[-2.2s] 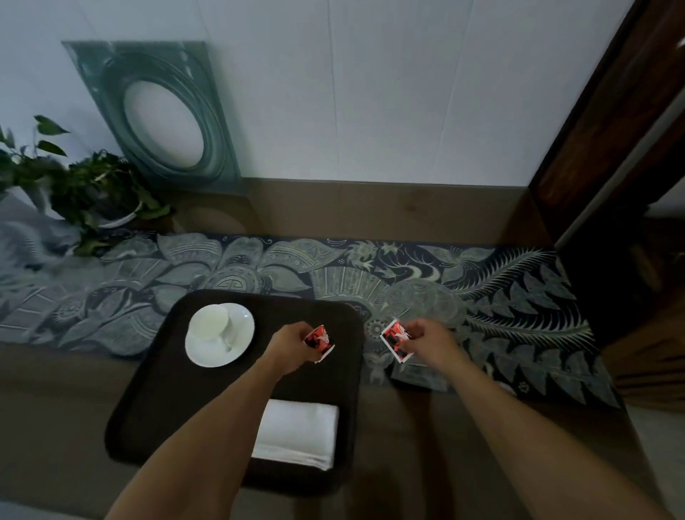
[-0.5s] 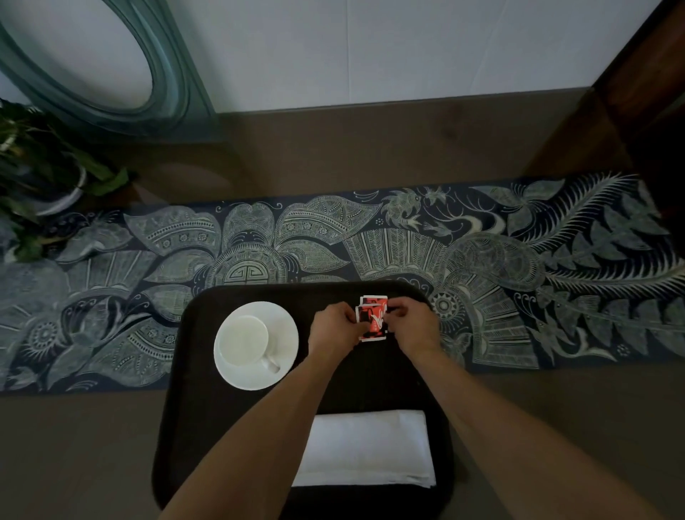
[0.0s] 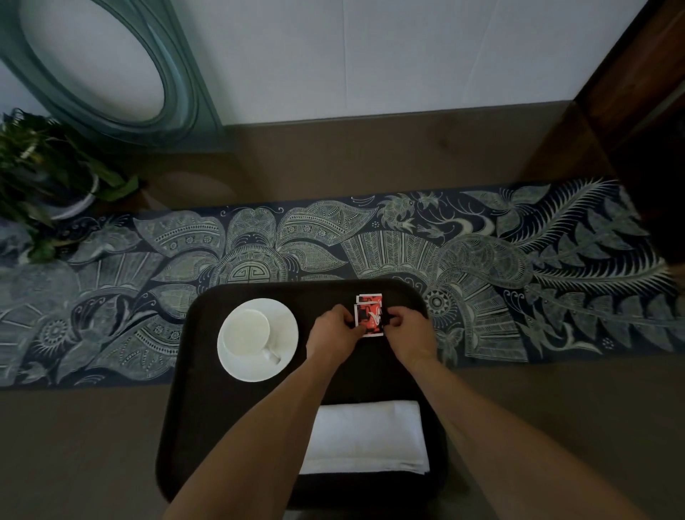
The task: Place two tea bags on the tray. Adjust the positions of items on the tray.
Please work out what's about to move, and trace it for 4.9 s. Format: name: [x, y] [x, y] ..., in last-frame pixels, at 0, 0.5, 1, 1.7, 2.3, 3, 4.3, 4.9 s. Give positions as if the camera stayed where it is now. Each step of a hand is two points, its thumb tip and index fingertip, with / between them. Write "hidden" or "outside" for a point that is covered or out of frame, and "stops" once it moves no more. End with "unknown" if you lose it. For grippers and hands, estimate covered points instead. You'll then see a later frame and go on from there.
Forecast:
left hand: [363, 326]/[350, 321] [342, 378]/[335, 359] [236, 429]/[235, 400] [189, 397]/[202, 345] [224, 367]/[227, 304] [229, 371]/[224, 312] [227, 376]/[220, 309] [227, 379]/[221, 312]
right hand: [389, 325]/[388, 308] [378, 358]/[381, 345] [310, 391]/[317, 361] [266, 397]/[293, 357] [260, 383]/[300, 326] [268, 374]/[295, 314] [270, 372]/[286, 307] [270, 375]/[286, 311]

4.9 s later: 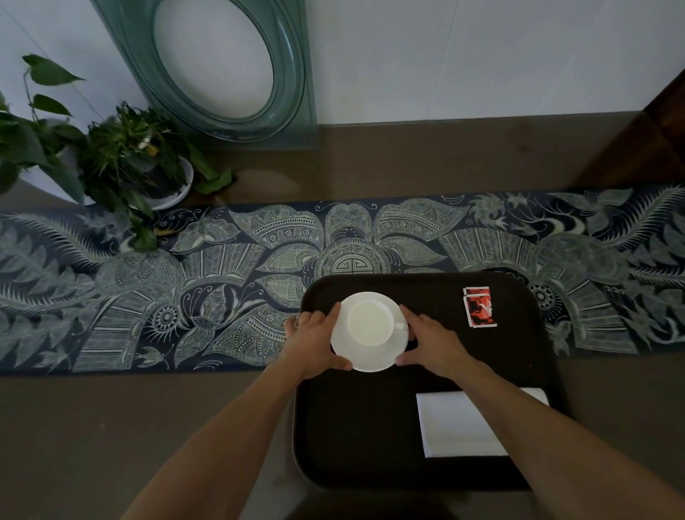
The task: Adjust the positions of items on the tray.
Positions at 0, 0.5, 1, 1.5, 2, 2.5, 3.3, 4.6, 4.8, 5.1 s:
folded white napkin: [488, 422] [488, 422] [488, 422] [488, 422] [488, 422] [488, 422] [485, 421] [447, 414] [443, 413] [436, 411]
left hand: [352, 365]/[336, 300] [353, 367]/[336, 303] [354, 368]/[334, 304] [354, 369]/[332, 307] [341, 370]/[328, 335] [370, 408]/[357, 385] [426, 403]/[419, 386] [380, 389]/[379, 381] [374, 387]/[369, 384] [369, 384]/[363, 382]
right hand: [396, 361]/[401, 301] [396, 362]/[402, 302] [397, 360]/[403, 303] [398, 358]/[405, 310] [411, 383]/[422, 349] [454, 404]/[453, 377] [538, 404]/[527, 383] [499, 389]/[493, 381] [492, 386]/[487, 378] [487, 386]/[481, 376]

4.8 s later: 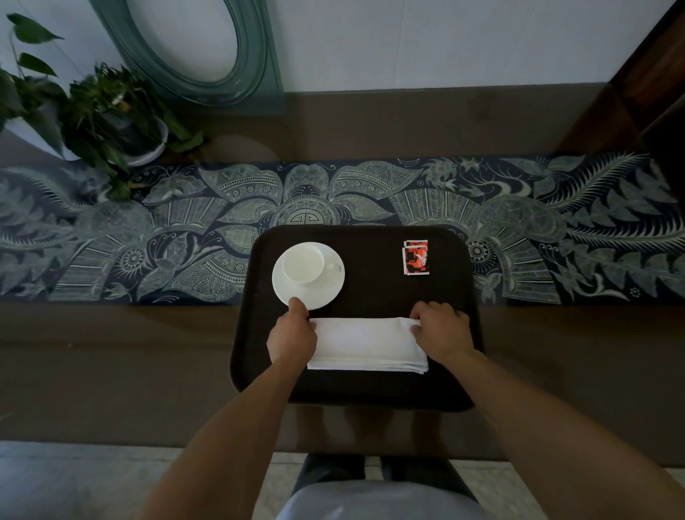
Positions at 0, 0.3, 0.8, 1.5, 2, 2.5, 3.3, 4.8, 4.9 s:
left hand: [307, 320]/[301, 317] [303, 317]/[296, 314] [301, 318]/[296, 318] [355, 348]/[350, 315] [322, 348]/[315, 314] [360, 369]/[355, 332] [333, 366]/[324, 328] [333, 347]/[329, 322] [341, 343]/[338, 326]
right hand: [415, 324]/[412, 318] [410, 324]/[407, 316] [405, 322]/[405, 306] [361, 346]/[368, 313] [381, 347]/[393, 312] [362, 372]/[367, 333] [367, 361]/[378, 322] [382, 345]/[392, 321] [387, 339]/[396, 319]

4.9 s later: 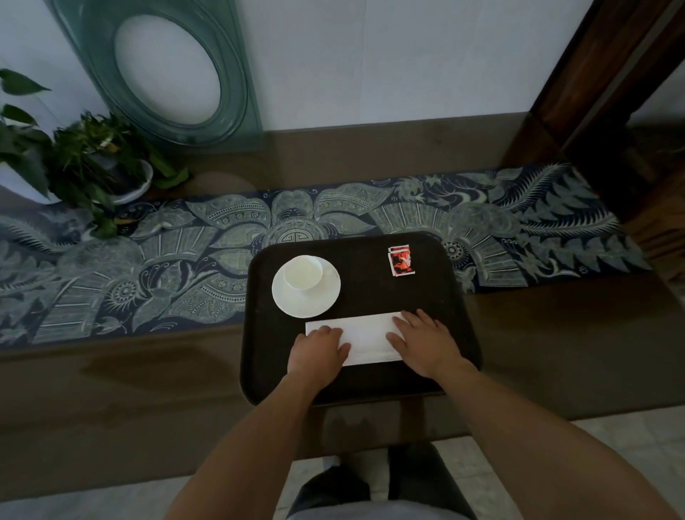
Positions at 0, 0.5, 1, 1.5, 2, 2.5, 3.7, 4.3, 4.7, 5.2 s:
red tea bag packet: [401, 263] [401, 263] [401, 263] [401, 263] [400, 264] [399, 263] [384, 269] stops
red tea bag packet: [400, 256] [400, 256] [400, 256] [401, 254] [401, 258] [400, 259] [385, 265] stops
left hand: [347, 341]/[340, 328] [374, 304]/[369, 289] [388, 281]/[381, 263] [397, 277]/[387, 240] [400, 278]/[391, 243] [398, 276]/[389, 247] [380, 282]/[377, 253] stops
right hand: [388, 332]/[393, 315] [422, 293]/[426, 285] [429, 271]/[430, 257] [409, 277]/[407, 239] [408, 275]/[406, 243] [408, 270]/[405, 246] [395, 277]/[394, 250] stops

